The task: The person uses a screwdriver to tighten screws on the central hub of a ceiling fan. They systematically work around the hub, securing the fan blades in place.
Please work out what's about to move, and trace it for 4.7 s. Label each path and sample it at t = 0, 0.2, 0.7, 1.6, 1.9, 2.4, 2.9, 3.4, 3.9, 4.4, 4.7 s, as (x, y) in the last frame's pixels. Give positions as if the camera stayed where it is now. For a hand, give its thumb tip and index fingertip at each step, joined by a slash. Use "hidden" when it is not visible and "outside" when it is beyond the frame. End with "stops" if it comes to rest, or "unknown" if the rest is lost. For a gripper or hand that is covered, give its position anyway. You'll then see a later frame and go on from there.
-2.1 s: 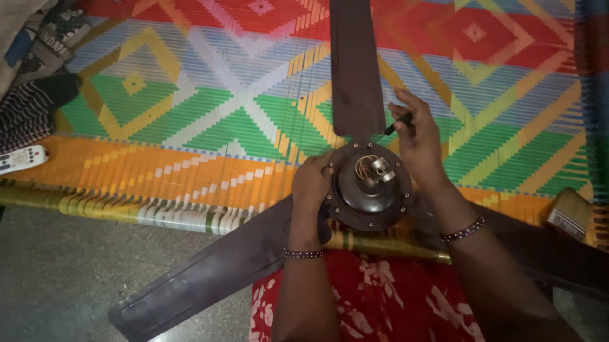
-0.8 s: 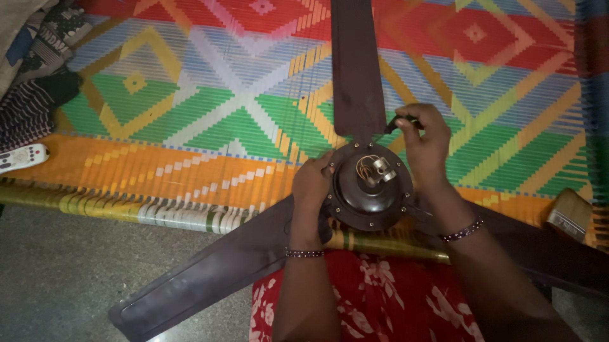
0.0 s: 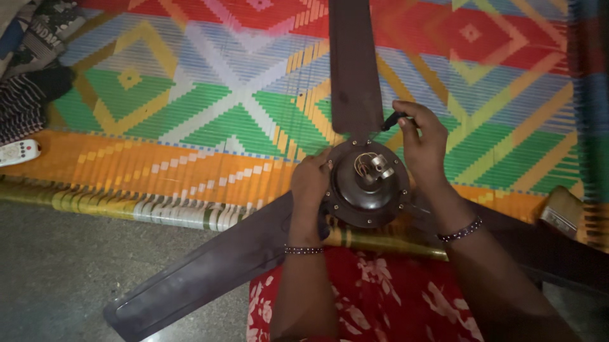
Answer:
black-handled screwdriver: (388, 123) (387, 125) (390, 126) (373, 122) (373, 121) (374, 122) (372, 120) (371, 121) (364, 123) (374, 119) (373, 119)
right hand: (399, 119)/(398, 105) (395, 119)/(396, 110) (399, 119)/(401, 108) (384, 111)/(384, 103) (383, 111)/(383, 103) (383, 112)/(384, 102) (382, 111)/(382, 102) (374, 107)/(379, 97) (367, 116)/(363, 112) (378, 109)/(384, 100) (375, 101)/(391, 102)

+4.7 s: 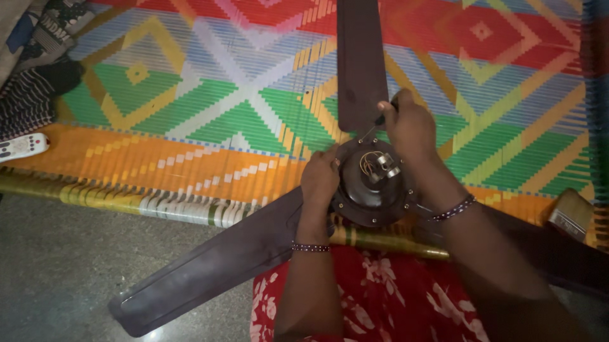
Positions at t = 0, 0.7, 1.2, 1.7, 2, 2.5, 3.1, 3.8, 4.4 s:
right hand: (381, 102)/(397, 103) (366, 121)/(372, 101) (384, 113)/(398, 104) (382, 121)/(378, 111) (390, 112)/(395, 90) (388, 114)/(390, 97) (386, 110)/(395, 106) (389, 108)/(392, 94) (384, 113)/(389, 101)

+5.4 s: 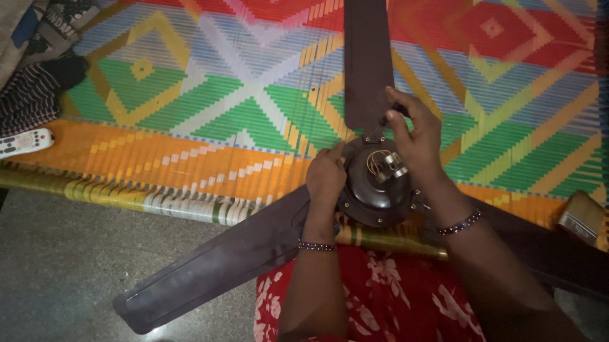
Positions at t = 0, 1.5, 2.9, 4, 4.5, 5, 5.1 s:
right hand: (390, 112)/(390, 94) (394, 107)/(386, 103) (394, 111)/(391, 99) (393, 111)/(392, 78) (394, 110)/(396, 82) (397, 110)/(398, 91) (395, 111)/(392, 98)

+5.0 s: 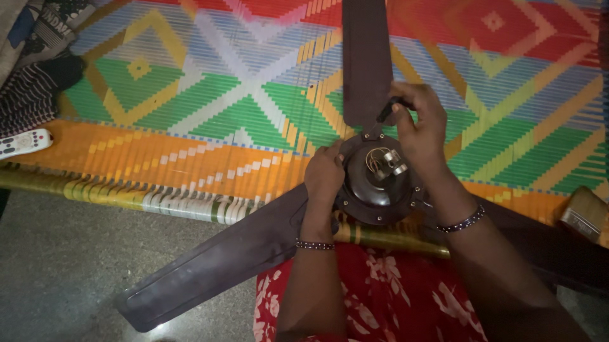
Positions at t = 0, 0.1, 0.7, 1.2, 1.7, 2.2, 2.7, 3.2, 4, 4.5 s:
black-handled screwdriver: (384, 114) (383, 113) (378, 115) (381, 113) (380, 114) (382, 116) (385, 115) (383, 114) (418, 121) (406, 122)
left hand: (340, 157)/(340, 141) (340, 157)/(339, 141) (339, 157)/(339, 142) (339, 157)/(339, 140) (339, 157)/(340, 139) (331, 151)/(331, 134) (322, 151)/(323, 132) (327, 151)/(326, 132) (342, 152)/(341, 134) (346, 152)/(352, 134)
right hand: (395, 105)/(396, 86) (394, 106)/(390, 93) (383, 110)/(378, 99) (389, 107)/(386, 91) (390, 109)/(383, 92) (395, 113)/(382, 99) (398, 107)/(394, 93) (391, 106)/(391, 91) (444, 88)/(438, 73) (392, 125)/(396, 122)

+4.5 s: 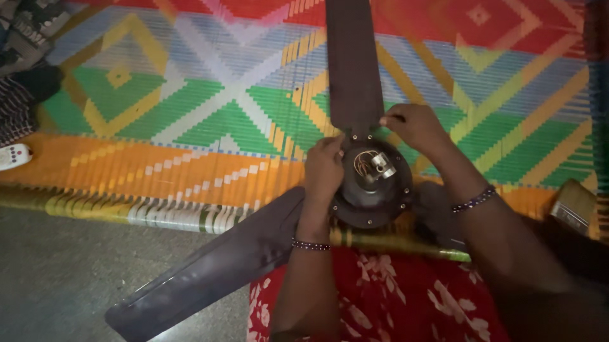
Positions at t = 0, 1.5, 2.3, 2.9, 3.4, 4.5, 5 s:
small silver screw: (370, 137) (368, 134) hidden hidden hidden hidden (394, 129)
right hand: (383, 122)/(388, 120) (376, 135)/(368, 133) (396, 135)/(397, 127) (355, 136)/(357, 128) (352, 135)/(346, 131) (382, 116)/(386, 104) (377, 112)/(390, 104)

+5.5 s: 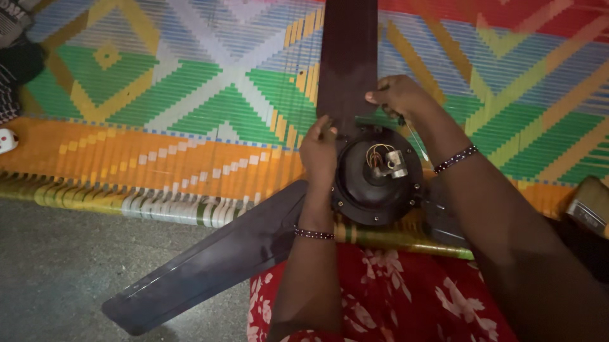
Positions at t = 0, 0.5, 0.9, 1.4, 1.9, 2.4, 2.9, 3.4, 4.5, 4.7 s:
left hand: (333, 127)/(325, 114) (331, 132)/(321, 121) (334, 133)/(329, 122) (335, 132)/(332, 120) (337, 132)/(336, 120) (341, 133)/(338, 119) stops
right hand: (367, 98)/(376, 100) (401, 99)/(400, 95) (397, 122)/(405, 116) (398, 121)/(402, 117) (404, 116)/(402, 110) (387, 117)/(385, 114) (378, 127)/(375, 120) (379, 128)/(375, 122) (418, 113)/(413, 105) (408, 121)/(406, 113)

